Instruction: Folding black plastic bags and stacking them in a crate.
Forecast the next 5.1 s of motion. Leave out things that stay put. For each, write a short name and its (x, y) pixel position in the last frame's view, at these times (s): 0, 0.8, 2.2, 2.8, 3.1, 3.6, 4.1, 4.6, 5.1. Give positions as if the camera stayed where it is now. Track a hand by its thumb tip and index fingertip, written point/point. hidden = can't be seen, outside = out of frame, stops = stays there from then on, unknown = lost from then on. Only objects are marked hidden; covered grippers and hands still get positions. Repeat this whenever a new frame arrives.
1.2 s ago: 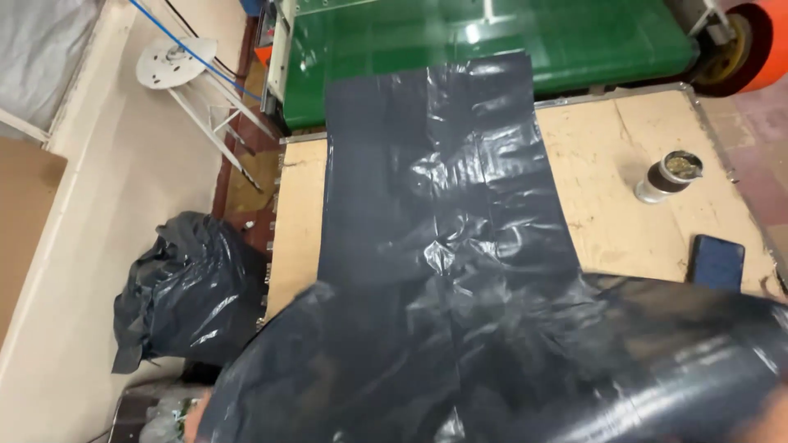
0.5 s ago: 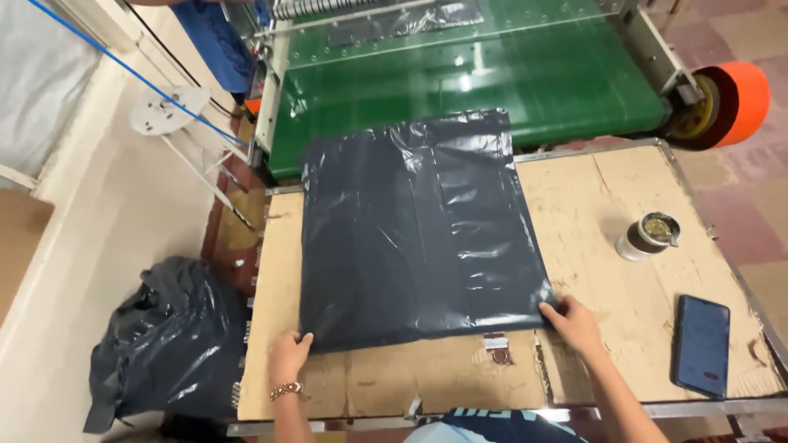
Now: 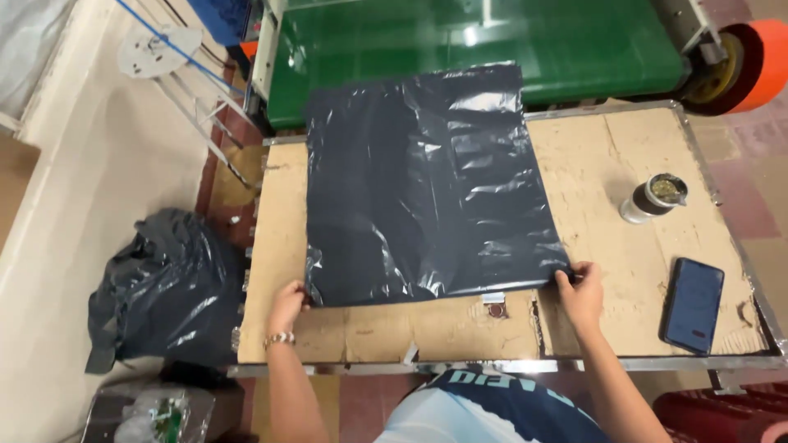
black plastic bag bundle: (425, 194) (422, 199) (423, 224) (429, 219) (428, 220) (429, 256) (420, 243) (429, 240) (433, 245)
left hand: (304, 295)/(311, 287) (309, 277)/(302, 271) (383, 221)/(365, 197) (412, 196)/(402, 168) (393, 189)/(385, 164) (311, 218)/(309, 195) (393, 190)/(383, 164) (317, 176)/(315, 172) (318, 277)/(316, 273)
right hand: (559, 272)/(575, 267) (558, 271)/(561, 275) (449, 215)/(455, 185) (494, 127)/(520, 118) (503, 134)/(511, 126) (528, 186)/(522, 183) (429, 185)/(434, 156) (513, 156)/(516, 148) (546, 262)/(548, 259)

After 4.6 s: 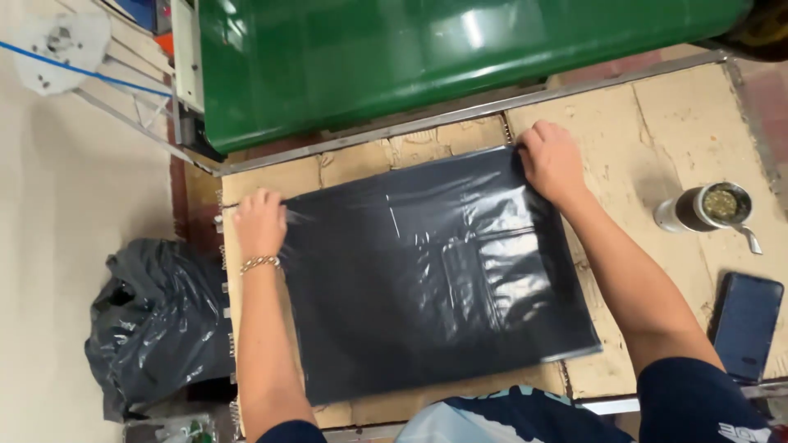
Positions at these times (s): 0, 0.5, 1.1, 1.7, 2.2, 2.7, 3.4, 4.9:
black plastic bag bundle: (428, 273) (434, 280) (436, 283) (442, 290) (441, 283) (439, 283) (494, 292) outside
left hand: (284, 210)/(280, 205) (307, 337)/(305, 334) (320, 374)/(324, 373) (438, 353)/(417, 318) (412, 294)/(383, 257) (368, 360)/(363, 347) (416, 295)/(412, 298) outside
right hand: (521, 154)/(524, 145) (571, 290)/(573, 287) (564, 310)/(563, 308) (464, 334)/(469, 286) (449, 269)/(466, 225) (424, 356)/(421, 311) (501, 360)/(499, 351) outside

